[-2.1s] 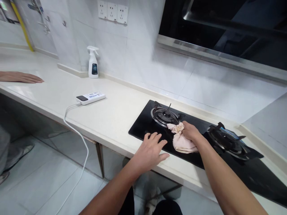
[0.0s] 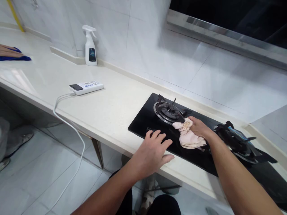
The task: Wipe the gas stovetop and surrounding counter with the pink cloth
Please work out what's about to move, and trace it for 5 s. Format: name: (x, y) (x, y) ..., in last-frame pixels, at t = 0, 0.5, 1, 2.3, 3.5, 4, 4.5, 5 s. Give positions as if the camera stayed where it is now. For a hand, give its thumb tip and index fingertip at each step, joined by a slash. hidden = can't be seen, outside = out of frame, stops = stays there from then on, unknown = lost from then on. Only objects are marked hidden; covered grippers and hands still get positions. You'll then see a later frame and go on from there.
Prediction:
pink cloth: (189, 136) (185, 137) (180, 148) (180, 140) (194, 130) (202, 134) (211, 139) (222, 145)
left hand: (173, 157)/(172, 143) (174, 156)/(172, 140) (176, 151)/(169, 131) (176, 156)/(171, 137) (173, 155)/(171, 141) (171, 152)/(170, 140) (169, 149)/(169, 140) (169, 148)/(169, 139)
right hand: (186, 124)/(184, 123) (187, 126)/(185, 124) (183, 139)/(181, 136) (187, 129)/(187, 129) (198, 122)/(196, 122) unknown

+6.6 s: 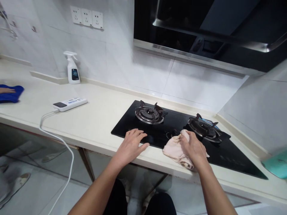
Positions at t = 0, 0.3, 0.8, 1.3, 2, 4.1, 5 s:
pink cloth: (179, 150) (177, 150) (179, 147) (179, 146) (182, 141) (186, 138) (178, 129)
right hand: (183, 136)/(185, 133) (182, 135)/(184, 131) (182, 129)/(182, 130) (182, 127)/(181, 127) (179, 127)/(177, 126) (180, 124)/(181, 124) (177, 117)/(180, 117)

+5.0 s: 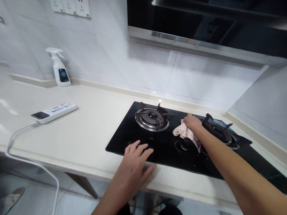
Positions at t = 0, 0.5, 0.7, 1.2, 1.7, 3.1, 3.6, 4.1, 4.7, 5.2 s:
pink cloth: (186, 133) (177, 137) (184, 136) (178, 154) (181, 156) (170, 162) (209, 170) (249, 179) (179, 170) (242, 197)
left hand: (152, 164)/(153, 152) (152, 161)/(152, 150) (152, 161)/(152, 150) (152, 158)/(149, 145) (151, 157)/(149, 148) (152, 156)/(149, 149) (152, 158)/(150, 149) stops
right hand: (184, 119)/(188, 118) (172, 124)/(173, 122) (165, 127)/(164, 126) (163, 156)/(163, 158) (182, 165)/(183, 158) (172, 172)/(174, 167) unknown

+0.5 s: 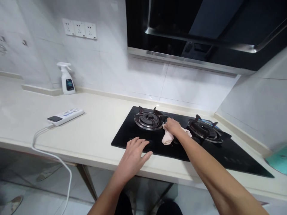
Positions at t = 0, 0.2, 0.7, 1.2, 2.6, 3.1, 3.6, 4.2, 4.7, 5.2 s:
pink cloth: (171, 135) (176, 133) (169, 145) (173, 148) (164, 152) (195, 158) (226, 163) (171, 158) (219, 175) (219, 172)
right hand: (166, 124)/(167, 123) (160, 126)/(159, 126) (158, 147)/(158, 149) (174, 155)/(175, 150) (166, 160)/(167, 156) unknown

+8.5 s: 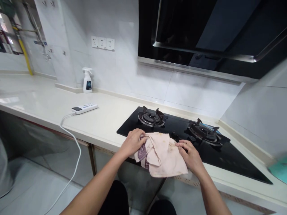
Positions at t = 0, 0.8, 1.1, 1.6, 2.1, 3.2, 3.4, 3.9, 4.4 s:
pink cloth: (161, 154) (160, 154) (147, 148) (129, 139) (159, 153) (121, 137) (121, 137) (150, 154) (164, 163)
left hand: (146, 137)/(146, 137) (173, 153)/(172, 146) (158, 145)/(158, 139) (138, 130)/(136, 126) (173, 148)/(169, 144) (128, 127)/(128, 124) (128, 129)/(127, 126) (161, 153)/(158, 147) (173, 162)/(170, 157)
right hand: (180, 147)/(176, 146) (184, 151)/(179, 147) (184, 152)/(179, 147) (183, 152)/(178, 147) (184, 152)/(179, 147) (183, 153)/(178, 148) (183, 153)/(178, 148) (186, 147)/(179, 146) (185, 149)/(179, 149)

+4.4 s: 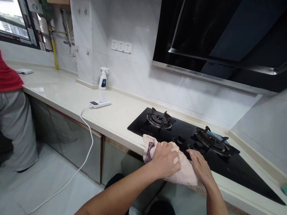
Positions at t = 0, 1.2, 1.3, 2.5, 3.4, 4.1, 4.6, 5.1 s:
pink cloth: (170, 162) (148, 153) (153, 156) (152, 156) (151, 157) (147, 153) (141, 138) (155, 144)
left hand: (179, 163)/(176, 158) (154, 149)/(155, 147) (160, 153)/(161, 150) (157, 155)/(158, 150) (151, 161)/(156, 154) (140, 142)/(146, 143) (154, 139)/(153, 128) (168, 146)/(165, 136)
right hand: (191, 153)/(186, 152) (188, 154)/(184, 152) (188, 154)/(184, 152) (187, 155)/(184, 152) (187, 156)/(184, 153) (187, 156)/(184, 153) (187, 156)/(184, 153) (190, 152)/(184, 151)

